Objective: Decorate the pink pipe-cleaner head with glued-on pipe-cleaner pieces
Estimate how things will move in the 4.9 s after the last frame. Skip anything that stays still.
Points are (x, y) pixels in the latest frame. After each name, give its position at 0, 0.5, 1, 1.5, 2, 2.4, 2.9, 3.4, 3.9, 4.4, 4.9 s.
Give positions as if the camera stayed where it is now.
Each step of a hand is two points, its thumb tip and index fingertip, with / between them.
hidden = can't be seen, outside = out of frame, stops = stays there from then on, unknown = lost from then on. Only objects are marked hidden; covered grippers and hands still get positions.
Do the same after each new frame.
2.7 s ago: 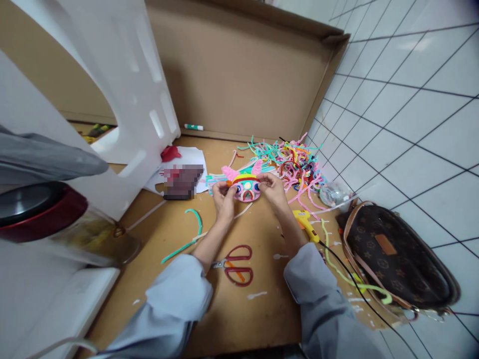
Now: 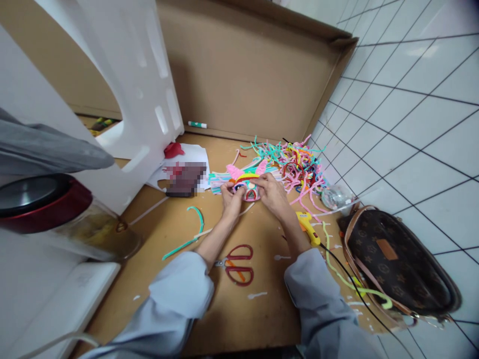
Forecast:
right hand: (260, 188)/(247, 182) (262, 187)/(249, 177) (264, 185)/(259, 182) (253, 212)/(250, 216) (253, 215)/(250, 217) (256, 211)/(253, 220) (262, 209)/(257, 215) (259, 199)/(253, 185) (255, 197)/(249, 186) stops

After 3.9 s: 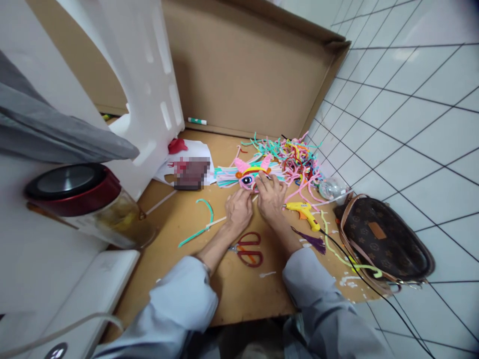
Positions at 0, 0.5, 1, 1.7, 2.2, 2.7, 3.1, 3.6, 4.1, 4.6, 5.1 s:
thin wooden stick: (222, 219) (222, 219) (222, 219) (222, 219) (222, 219) (222, 219) (222, 219) (222, 219) (222, 219) (222, 219) (247, 212)
left hand: (248, 197)/(255, 193) (248, 197)/(255, 193) (249, 197)/(256, 193) (250, 198)/(255, 195) (253, 210)/(250, 221) (243, 202)/(244, 208) (244, 206)/(244, 212) (245, 205)/(244, 213) (241, 201)/(241, 205) (244, 203)/(245, 206) (238, 200)/(238, 205)
right hand: (260, 189)/(253, 179) (259, 188)/(253, 179) (258, 188)/(253, 177) (272, 187)/(269, 173) (261, 209)/(258, 220) (266, 203)/(260, 212) (267, 206)/(260, 209) (256, 209)/(252, 213) (257, 204)/(253, 211) (251, 210)/(246, 210) (252, 210)/(247, 212)

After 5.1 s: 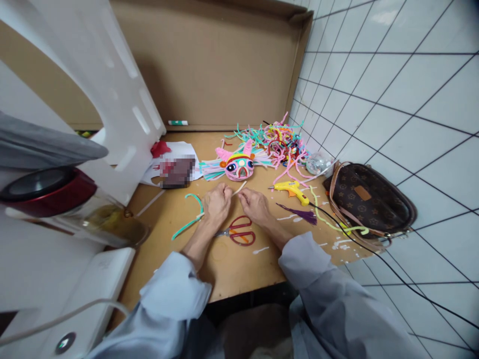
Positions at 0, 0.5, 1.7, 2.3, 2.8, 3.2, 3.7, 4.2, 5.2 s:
thin wooden stick: (232, 195) (233, 194) (228, 189) (227, 182) (229, 182) (230, 183) (205, 202) (204, 204) (205, 210)
left hand: (225, 189)/(227, 194) (228, 192)/(228, 189) (223, 191)/(228, 190) (223, 185)/(228, 184) (225, 187)/(230, 185) (225, 187)/(229, 185) (232, 193)/(232, 193) (232, 196)/(232, 196) (235, 193)/(234, 196)
right hand: (240, 196)/(237, 199) (242, 192)/(239, 195) (253, 190)/(246, 178) (250, 176)/(247, 178) (250, 176)/(247, 179) (249, 177)/(247, 179) (244, 197)/(242, 195) (241, 195)/(239, 196) (237, 203)/(237, 205)

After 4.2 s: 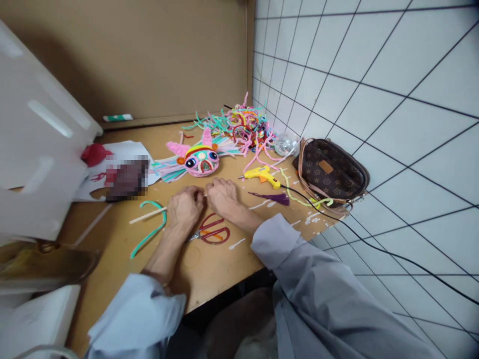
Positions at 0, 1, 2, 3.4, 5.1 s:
left hand: (199, 194)/(201, 194) (201, 190)/(202, 193) (203, 194)/(206, 192) (211, 189)/(206, 191) (193, 182)/(192, 182)
right hand: (209, 191)/(209, 191) (204, 201)/(206, 202) (321, 213)/(315, 210) (208, 181)/(216, 186) (206, 180)/(218, 189)

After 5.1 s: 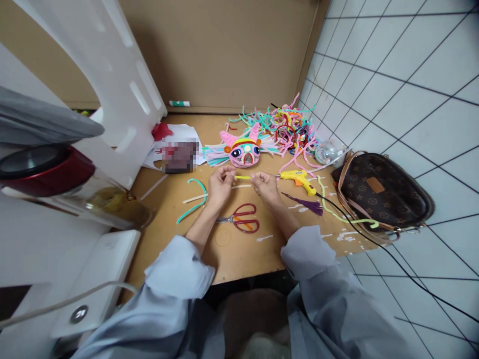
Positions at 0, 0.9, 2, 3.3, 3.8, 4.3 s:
left hand: (236, 172)/(234, 172) (247, 173)/(242, 178) (252, 178)/(245, 184) (251, 180)/(241, 189) (248, 178)/(243, 186) (245, 175)/(239, 183)
right hand: (248, 172)/(255, 183) (243, 178)/(247, 183) (248, 176)/(250, 177) (252, 177)/(247, 180) (252, 173)/(248, 176) (254, 171)/(254, 182)

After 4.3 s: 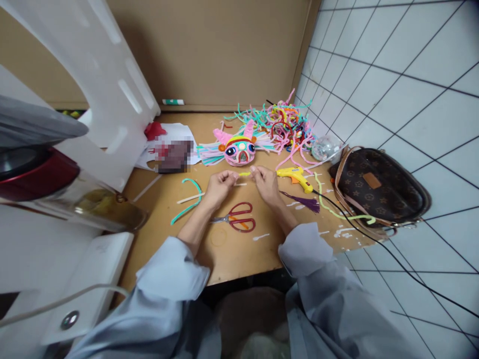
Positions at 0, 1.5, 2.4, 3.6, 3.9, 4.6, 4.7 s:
red-handled scissors: (237, 217) (247, 182) (249, 181) (249, 185) (249, 187) (233, 214) (233, 214)
short yellow pipe cleaner: (244, 175) (227, 162) (228, 164) (235, 172) (226, 167) stops
left hand: (240, 173)/(234, 181) (229, 163)/(221, 169) (226, 165)/(219, 170) (239, 174)/(232, 178) (229, 169)/(223, 172) (229, 169)/(224, 167) (232, 171)/(227, 167)
right hand: (249, 169)/(250, 180) (233, 183)/(239, 180) (233, 183)/(244, 184) (233, 181)/(245, 190) (237, 192)/(244, 185) (234, 217)/(232, 217) (231, 208)/(229, 210)

